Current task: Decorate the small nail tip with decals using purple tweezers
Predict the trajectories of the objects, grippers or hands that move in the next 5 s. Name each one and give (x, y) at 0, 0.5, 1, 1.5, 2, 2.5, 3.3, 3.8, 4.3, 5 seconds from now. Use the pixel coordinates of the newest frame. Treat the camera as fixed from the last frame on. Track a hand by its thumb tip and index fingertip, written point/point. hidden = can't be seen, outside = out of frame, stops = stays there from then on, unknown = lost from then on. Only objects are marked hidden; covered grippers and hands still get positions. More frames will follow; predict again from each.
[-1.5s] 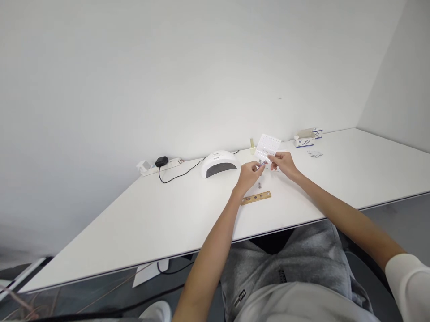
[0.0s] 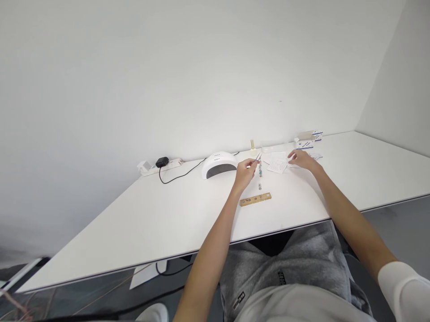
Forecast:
purple tweezers: (256, 160) (253, 158) (253, 159) (253, 159) (260, 166) (260, 166) (259, 167) (259, 167) (259, 167) (246, 161)
small nail tip on stand: (260, 186) (260, 186) (259, 186) (266, 165) stops
left hand: (258, 161)/(260, 164) (255, 159)/(257, 161) (255, 159)/(257, 162) (255, 160)/(258, 161) (261, 165)/(262, 166) (261, 165)/(262, 168) (261, 165)/(262, 168) (262, 165)/(262, 168) (261, 165)/(261, 168) (251, 153)/(252, 156)
right hand: (290, 165)/(290, 160) (262, 190)/(260, 185) (258, 189)/(258, 187) (265, 166)/(266, 165) (267, 160)/(269, 159) (268, 159)/(268, 158) (268, 159)/(268, 159) (268, 159)/(267, 159) (269, 158)/(268, 158) (267, 163)/(268, 162)

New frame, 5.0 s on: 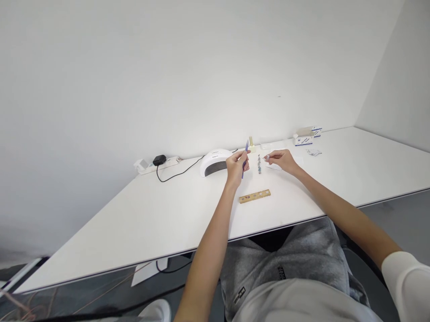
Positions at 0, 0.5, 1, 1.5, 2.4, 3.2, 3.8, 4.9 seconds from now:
purple tweezers: (245, 157) (256, 158) (257, 161) (257, 161) (258, 161) (259, 163) (260, 163) (247, 156)
left hand: (249, 150)/(251, 153) (260, 158)/(260, 159) (260, 161)/(259, 164) (261, 161)/(260, 164) (260, 161)/(260, 164) (259, 163)/(259, 167) (258, 164)/(258, 168) (244, 147)/(242, 152)

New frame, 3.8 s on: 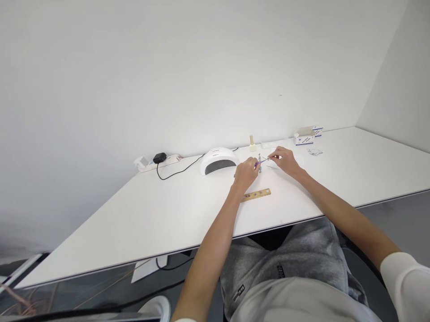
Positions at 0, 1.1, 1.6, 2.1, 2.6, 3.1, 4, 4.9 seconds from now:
purple tweezers: (260, 163) (248, 155) (249, 156) (249, 155) (247, 156) (249, 156) (248, 157) (245, 156)
left hand: (258, 163)/(258, 167) (244, 146)/(243, 151) (248, 148)/(245, 152) (247, 148)/(244, 153) (246, 148)/(243, 152) (248, 148)/(245, 152) (247, 149)/(244, 153) (244, 148)/(241, 152)
right hand: (270, 156)/(267, 159) (264, 164)/(265, 163) (264, 163)/(265, 162) (264, 162)/(266, 162) (264, 164)/(265, 162) (263, 165)/(264, 163) (263, 166)/(265, 164) (266, 160)/(266, 159)

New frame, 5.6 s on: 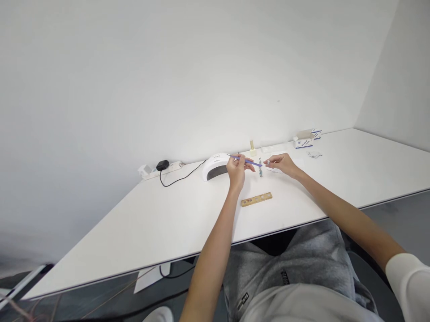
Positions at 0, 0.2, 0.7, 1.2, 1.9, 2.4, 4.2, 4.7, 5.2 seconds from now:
small nail tip on stand: (266, 163) (266, 163) (266, 166) (266, 165) (265, 173) (262, 182) stops
right hand: (265, 165)/(265, 164) (265, 166)/(265, 164) (264, 168)/(265, 167) (264, 168)/(265, 168) (264, 177)/(264, 174) (261, 186)/(262, 183) (287, 156)/(285, 157) (281, 164)/(283, 157) (281, 156)/(284, 147)

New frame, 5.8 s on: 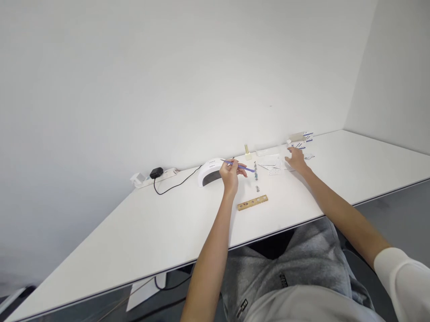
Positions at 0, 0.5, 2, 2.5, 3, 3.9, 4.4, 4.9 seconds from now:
white decal sheet: (273, 161) (273, 161) hidden (269, 163) (268, 163) (262, 150) (273, 146) (284, 154)
right hand: (287, 157)/(288, 149) (277, 166)/(276, 159) unknown

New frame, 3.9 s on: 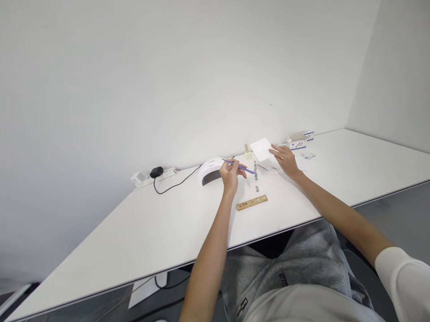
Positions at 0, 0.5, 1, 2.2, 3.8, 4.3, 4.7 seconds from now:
white decal sheet: (262, 149) (273, 145) (285, 154) hidden hidden hidden hidden
white square decal sheet: (270, 165) (270, 165) (270, 165) (264, 160) (256, 162) (255, 166) (258, 161)
right hand: (275, 152)/(268, 150) (284, 149)/(278, 146) (293, 154)/(286, 151) (271, 155)/(263, 152) (262, 163)/(262, 158) (259, 167)/(259, 168) (260, 160)/(267, 165)

